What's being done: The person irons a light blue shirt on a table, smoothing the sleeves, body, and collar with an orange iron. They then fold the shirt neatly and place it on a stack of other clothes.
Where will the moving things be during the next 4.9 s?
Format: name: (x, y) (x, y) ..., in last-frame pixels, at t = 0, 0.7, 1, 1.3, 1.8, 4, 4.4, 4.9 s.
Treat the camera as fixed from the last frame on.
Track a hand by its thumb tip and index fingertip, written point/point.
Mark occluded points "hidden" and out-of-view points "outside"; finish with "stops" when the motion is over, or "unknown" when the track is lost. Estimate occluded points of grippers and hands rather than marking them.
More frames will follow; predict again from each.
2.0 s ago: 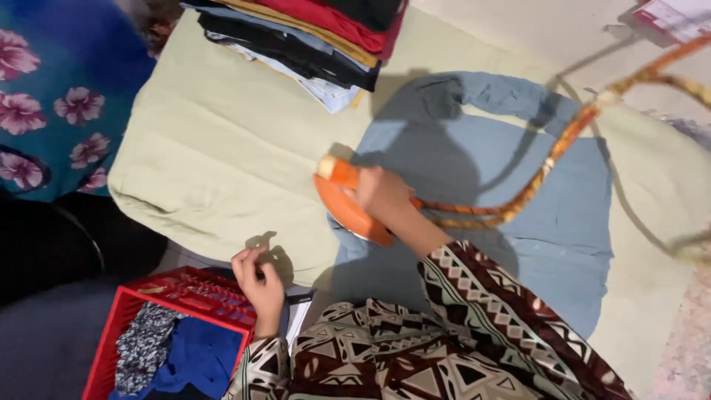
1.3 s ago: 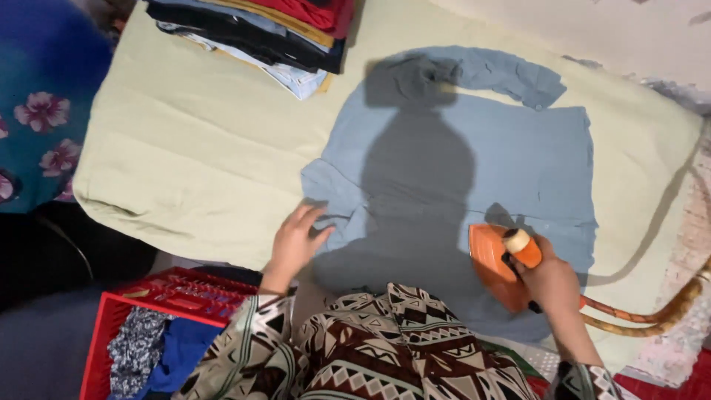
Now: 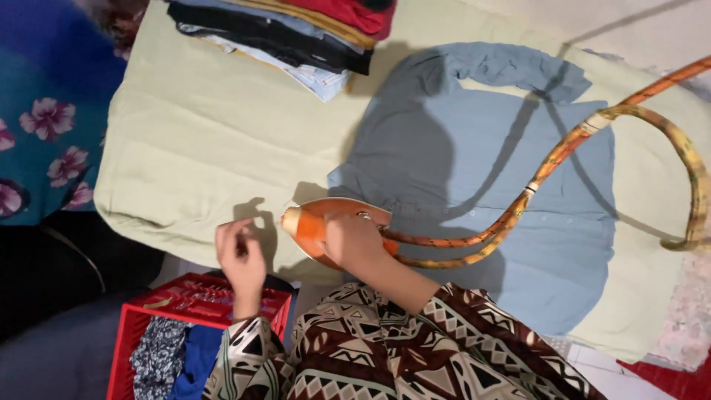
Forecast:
orange iron: (333, 231) (615, 271) (659, 270) (666, 265) stops
light blue shirt: (472, 187) (472, 187) (472, 187) (476, 197) (468, 219) (387, 325) (369, 196) (388, 195)
left hand: (247, 232)/(252, 220) (330, 254)/(330, 251) (346, 266)/(336, 260) (345, 260)/(340, 263) (347, 270)/(336, 261) (339, 200)/(331, 191) (418, 147)/(409, 140) (417, 126)/(401, 125)
right hand: (320, 245)/(336, 240) (650, 257)/(659, 272) (691, 260)/outside (631, 288)/(614, 303) (562, 343)/(559, 352) outside (601, 287)/(596, 297) (616, 281)/(612, 282)

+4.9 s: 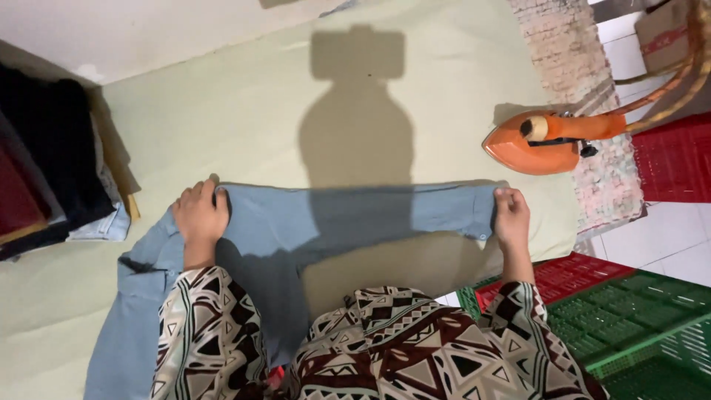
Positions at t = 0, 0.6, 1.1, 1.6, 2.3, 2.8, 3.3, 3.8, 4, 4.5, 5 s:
orange iron: (538, 142) (538, 142) (538, 142) (538, 142) (538, 142) (536, 140) (438, 213) (402, 205) (381, 200) (319, 205) (335, 203)
light blue shirt: (256, 253) (269, 247) (269, 244) (268, 243) (263, 249) (264, 252) (264, 253) (259, 252) (254, 254) (240, 268) (245, 273)
left hand: (222, 188)/(213, 194) (269, 189)/(261, 191) (269, 189)/(261, 192) (261, 180)/(255, 186) (261, 180)/(255, 186) (254, 182)/(259, 181) (252, 179)/(248, 185) (241, 177)/(240, 181) (237, 188)/(231, 185) (139, 258)/(129, 246) (147, 297)/(113, 291)
right hand: (501, 190)/(500, 192) (488, 216)/(502, 184) (498, 215)/(498, 207) (453, 198)/(456, 181) (435, 207)/(453, 151) (537, 141)/(540, 118) (441, 215)/(455, 210) (391, 206)/(409, 198) (359, 202)/(379, 193) (282, 207)/(297, 191) (309, 196)/(328, 191)

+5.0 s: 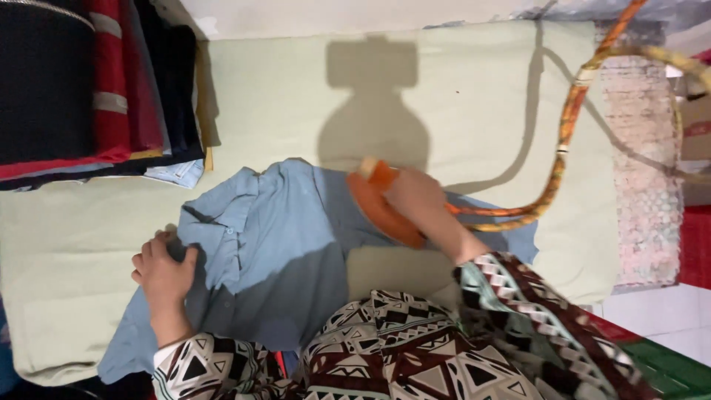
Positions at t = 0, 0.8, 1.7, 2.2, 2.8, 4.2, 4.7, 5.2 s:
orange iron: (391, 203) (436, 232) (517, 234) (367, 204) (449, 222) (599, 204) stops
light blue shirt: (287, 250) (278, 257) (280, 257) (277, 259) (277, 258) outside outside outside
left hand: (195, 250)/(163, 236) (123, 239)/(120, 239) (136, 237)/(132, 240) (138, 240)/(133, 240) (123, 251)/(128, 241) outside outside outside/(466, 368)
right hand: (387, 189)/(400, 189) (436, 236)/(452, 243) (508, 215)/(529, 233) (356, 189)/(366, 193) (449, 207)/(462, 215) outside unknown

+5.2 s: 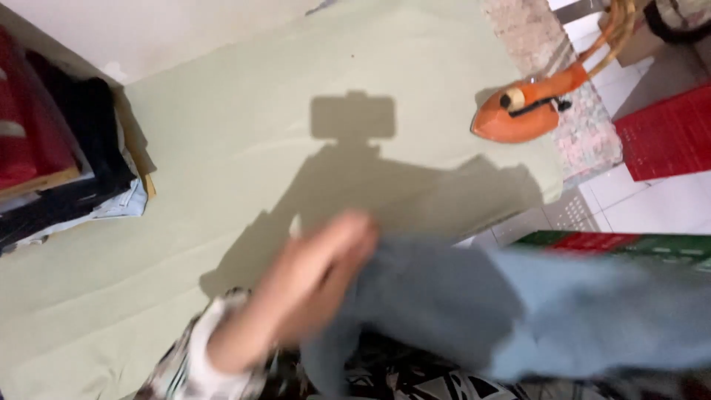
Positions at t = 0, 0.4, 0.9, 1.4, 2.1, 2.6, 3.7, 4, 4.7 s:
light blue shirt: (489, 311) (422, 201) (409, 167) (399, 160) (393, 153) (391, 147) (392, 151) (390, 146) (389, 146)
left hand: (361, 268)/(365, 236) (295, 170)/(274, 148) (274, 268)/(265, 250) (211, 182)/(189, 180) (198, 150)/(195, 151) (196, 135)/(185, 133) (209, 172)/(207, 178) (193, 168)/(174, 150) (216, 140)/(201, 118)

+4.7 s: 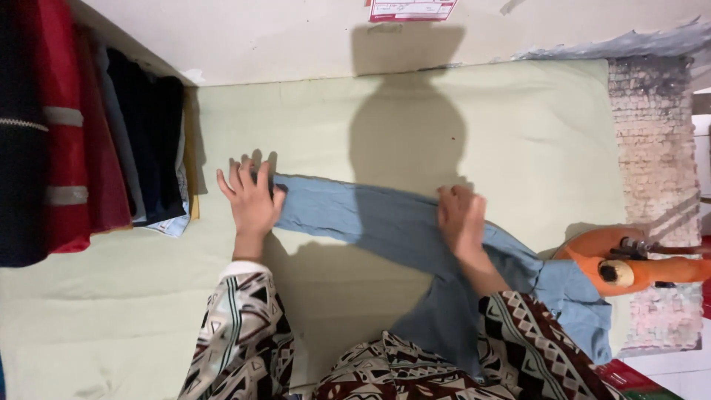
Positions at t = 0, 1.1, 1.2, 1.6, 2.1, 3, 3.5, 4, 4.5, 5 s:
orange iron: (609, 261) (608, 262) (607, 258) (613, 233) (433, 238) (321, 210) (261, 207) (426, 225) (440, 218) (370, 233)
light blue shirt: (461, 283) (493, 292) (492, 293) (485, 287) (459, 303) (405, 264) (405, 264) (405, 264) (457, 299) (460, 277)
left hand: (277, 186)/(269, 163) (403, 196)/(399, 191) (407, 203)/(403, 192) (408, 184)/(403, 184) (252, 180)/(221, 180) (203, 235)/(189, 228) (198, 296)/(188, 288) (260, 289)/(261, 285) (268, 223)/(274, 234) (223, 258)/(224, 255)
right hand: (439, 201)/(439, 194) (606, 291)/(610, 241) (610, 283)/(610, 231) (616, 227)/(653, 242) (423, 237)/(448, 229) (292, 199)/(316, 192) (240, 201)/(258, 201) (411, 213)/(436, 204) (433, 211)/(454, 189) (357, 229)/(375, 212)

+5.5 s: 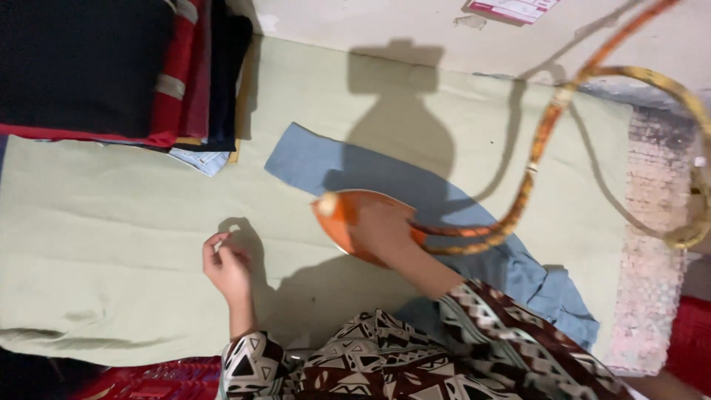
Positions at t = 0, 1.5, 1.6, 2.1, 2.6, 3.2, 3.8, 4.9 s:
orange iron: (364, 226) (348, 207) (360, 225) (482, 203) (565, 184) (595, 201) stops
light blue shirt: (472, 264) (472, 264) (472, 264) (472, 264) (472, 264) (475, 289) (452, 329) (499, 395)
left hand: (226, 246)/(228, 235) (250, 253)/(254, 241) (252, 252)/(257, 240) (284, 248)/(291, 238) (351, 248)/(361, 237) (512, 264)/(519, 240) (473, 318)/(484, 312) (497, 141)/(479, 130)
right hand: (355, 227)/(368, 217) (350, 198)/(357, 194) (364, 218)/(367, 213) (490, 197)/(508, 190) (574, 177)/(601, 160) (559, 349)/(578, 337) outside outside

